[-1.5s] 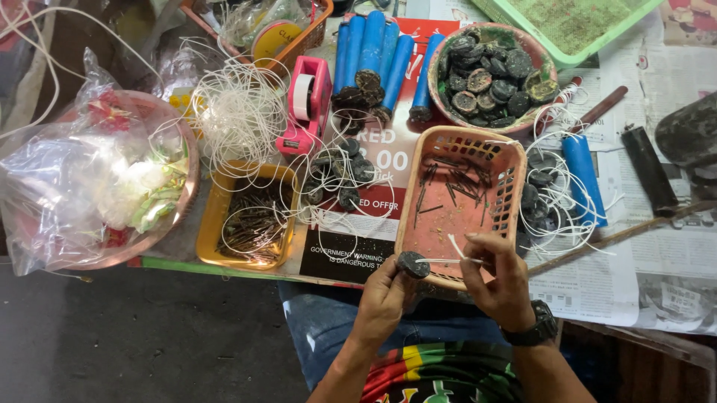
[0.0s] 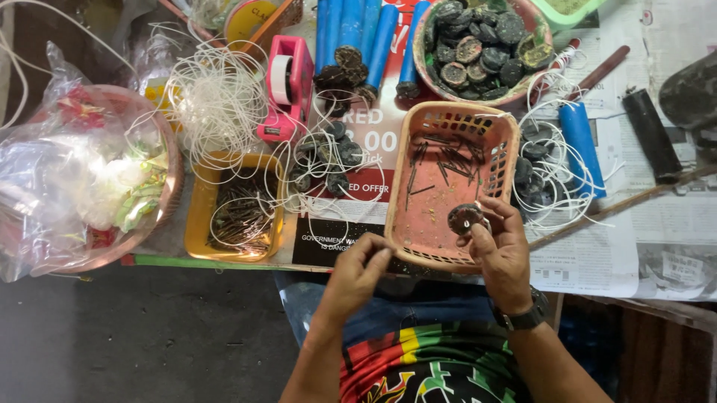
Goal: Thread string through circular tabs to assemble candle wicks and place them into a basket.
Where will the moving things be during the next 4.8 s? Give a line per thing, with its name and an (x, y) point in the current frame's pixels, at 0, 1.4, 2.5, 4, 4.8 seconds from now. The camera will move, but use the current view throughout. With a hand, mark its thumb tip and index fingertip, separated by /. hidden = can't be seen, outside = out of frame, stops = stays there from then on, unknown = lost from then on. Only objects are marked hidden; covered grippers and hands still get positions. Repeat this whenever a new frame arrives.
dark round wick tab: (465, 219) (455, 232) (466, 229) (459, 225) (451, 233)
white wick string: (468, 223) (459, 234) (469, 233) (463, 231) (453, 236)
left hand: (387, 252)/(396, 250) (284, 190)/(279, 185) (425, 204)/(433, 180) (447, 214)/(443, 218) (449, 216)/(450, 214)
right hand: (479, 227)/(483, 201) (467, 233)/(462, 211) (476, 234)/(475, 213) (468, 233)/(467, 206) (456, 238)/(451, 207)

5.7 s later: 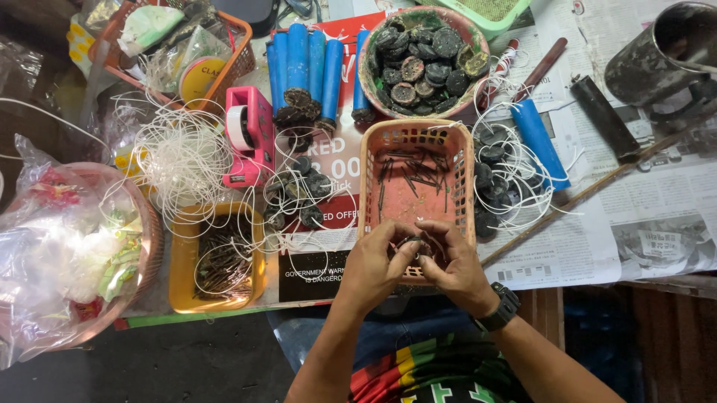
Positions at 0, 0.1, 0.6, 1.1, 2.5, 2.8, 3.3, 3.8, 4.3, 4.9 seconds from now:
dark round wick tab: (412, 249) (412, 248) (409, 259) (406, 300) hidden hidden hidden hidden hidden hidden
dark round wick tab: hidden hidden hidden hidden hidden hidden hidden (401, 105) (372, 92) (374, 257)
white wick string: (418, 246) (419, 246) (425, 244) (432, 271) hidden hidden hidden hidden hidden hidden
thin metal threading needle: hidden hidden hidden hidden hidden (276, 316) (280, 332) hidden hidden (358, 295)
left hand: (418, 243)/(415, 235) (418, 245)/(416, 236) (401, 244)/(406, 233) (397, 283)/(396, 276) (276, 306)/(273, 306) (287, 321)/(293, 326) (278, 339)/(292, 336) (285, 366)/(297, 372) (278, 345)/(292, 344) (352, 306)/(365, 304)
right hand: (419, 257)/(417, 221) (419, 258)/(418, 221) (440, 239)/(426, 221) (452, 233)/(438, 220) (513, 151)/(516, 122) (457, 156)/(456, 131) (447, 162)/(446, 144) (410, 106)/(393, 93) (379, 105)/(378, 97) (381, 264)/(390, 254)

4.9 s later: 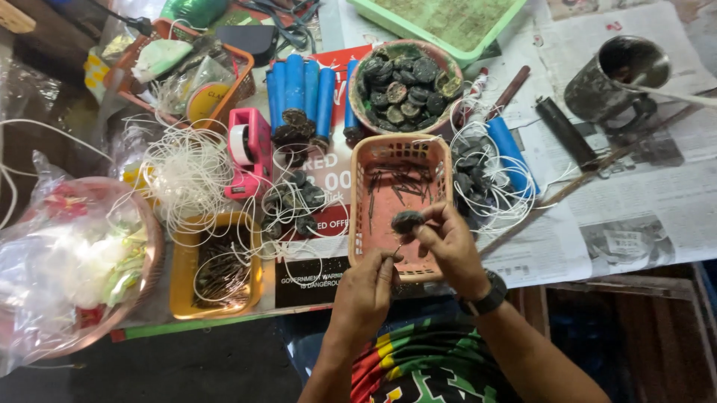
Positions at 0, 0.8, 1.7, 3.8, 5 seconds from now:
dark round wick tab: (407, 222) (385, 255) (341, 261) hidden (366, 303)
white wick string: hidden hidden hidden (296, 120) (426, 246)
left hand: (391, 262)/(401, 262) (376, 263)/(389, 261) (339, 274)/(347, 277) unknown
right hand: (414, 227)/(420, 220) (395, 260)/(394, 249) (279, 192)/(279, 189) (273, 83)/(266, 85) (416, 198)/(417, 204)

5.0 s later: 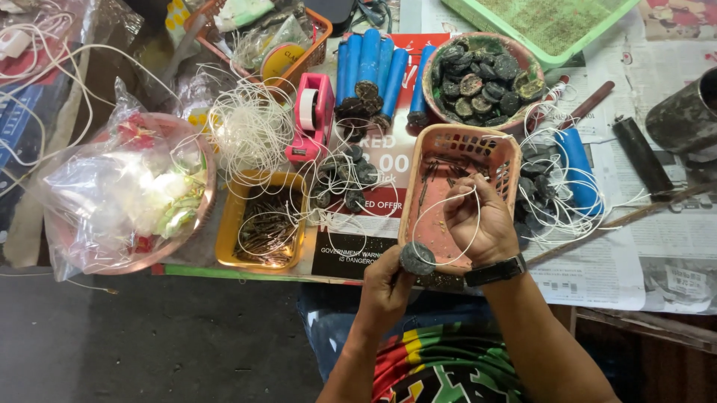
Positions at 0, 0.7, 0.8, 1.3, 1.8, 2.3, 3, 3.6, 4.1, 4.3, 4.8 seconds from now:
dark round wick tab: (417, 259) (418, 266) (422, 266) (426, 268) (453, 266) (522, 240) (527, 234) (468, 233) (445, 235) (443, 236) (438, 242)
white wick string: (476, 224) (467, 239) (467, 244) (471, 252) (457, 269) (524, 250) (526, 239) (470, 236) (446, 239) (444, 241) (441, 250)
left hand: (416, 263)/(425, 261) (414, 275)/(416, 280) (421, 273)/(426, 277) (424, 274)/(436, 271) (452, 285)/(455, 286) (456, 233)/(458, 233) (447, 190)/(452, 182) (454, 237)/(450, 230) (437, 241)/(433, 241) (437, 243)/(434, 239) (431, 244)/(419, 240)
right hand: (476, 175)/(476, 180) (518, 183)/(524, 189) (514, 191)/(519, 198) (505, 211)/(506, 213) (466, 270)/(457, 256) (534, 242)/(528, 229) (535, 230)/(523, 220) (477, 235)/(470, 212) (450, 234)/(440, 210) (446, 239)/(438, 214) (449, 241)/(435, 225)

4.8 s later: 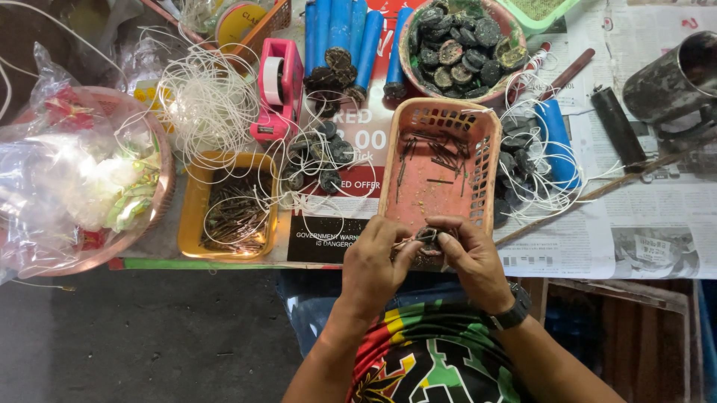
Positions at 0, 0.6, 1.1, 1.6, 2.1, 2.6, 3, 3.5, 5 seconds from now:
dark round wick tab: (429, 240) (434, 237) (418, 247) (401, 262) (471, 239) (529, 164) hidden hidden hidden
dark round wick tab with greenish underside: (512, 56) (512, 56) (512, 56) (512, 56) (512, 56) (512, 56) (512, 56) (492, 59) (369, 251)
white wick string: (432, 246) (435, 242) (417, 247) (419, 242) (488, 221) (541, 157) hidden hidden hidden
left hand: (422, 242)/(409, 237) (421, 241)/(410, 240) (403, 246)/(406, 252) (379, 263)/(386, 266) (383, 260)/(393, 250) (364, 263)/(373, 256) (351, 256)/(362, 258) (325, 258)/(334, 259) (369, 260)/(369, 258)
right hand: (441, 237)/(426, 219) (440, 239)/(429, 218) (434, 253)/(422, 227) (418, 267)/(412, 261) (499, 219)/(486, 218) (545, 166)/(545, 156) (523, 79)/(529, 66) (500, 64)/(506, 52) (384, 263)/(378, 250)

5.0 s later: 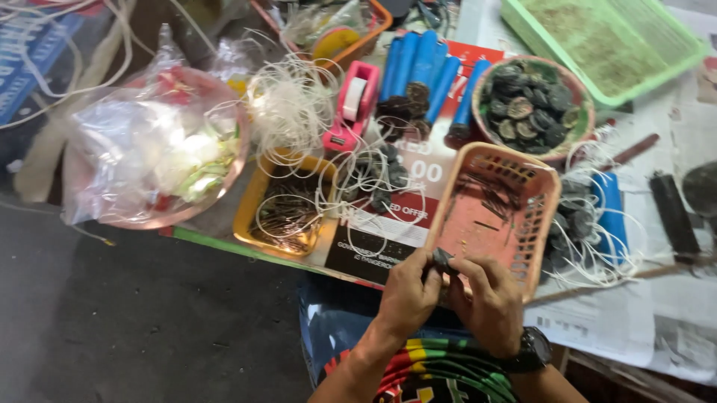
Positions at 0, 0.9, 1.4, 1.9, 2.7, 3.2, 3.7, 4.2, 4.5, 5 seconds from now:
dark round wick tab with greenish underside: (441, 261) (398, 259) (393, 264) (390, 263) (420, 277) (395, 290) (415, 299) (431, 286) (451, 294) (544, 302)
white wick string: hidden hidden (280, 106) (380, 108) (493, 265) (450, 265) (475, 275) (482, 285) (466, 277) (520, 292)
left hand: (435, 270)/(436, 268) (392, 267)/(388, 272) (388, 273)/(384, 278) (383, 272)/(381, 276) (417, 285)/(420, 295) (390, 298)/(399, 304) (410, 306)/(418, 304) (426, 292)/(429, 302) (447, 302)/(460, 291) (486, 324)/(480, 321)
right hand: (453, 275)/(453, 261) (338, 144)/(337, 144) (292, 124)/(288, 116) (405, 62)/(410, 53) (512, 224)/(513, 217) (504, 237)/(520, 229) (578, 235)/(584, 239) (524, 287)/(518, 276) (455, 313)/(457, 290) (555, 306)/(546, 294)

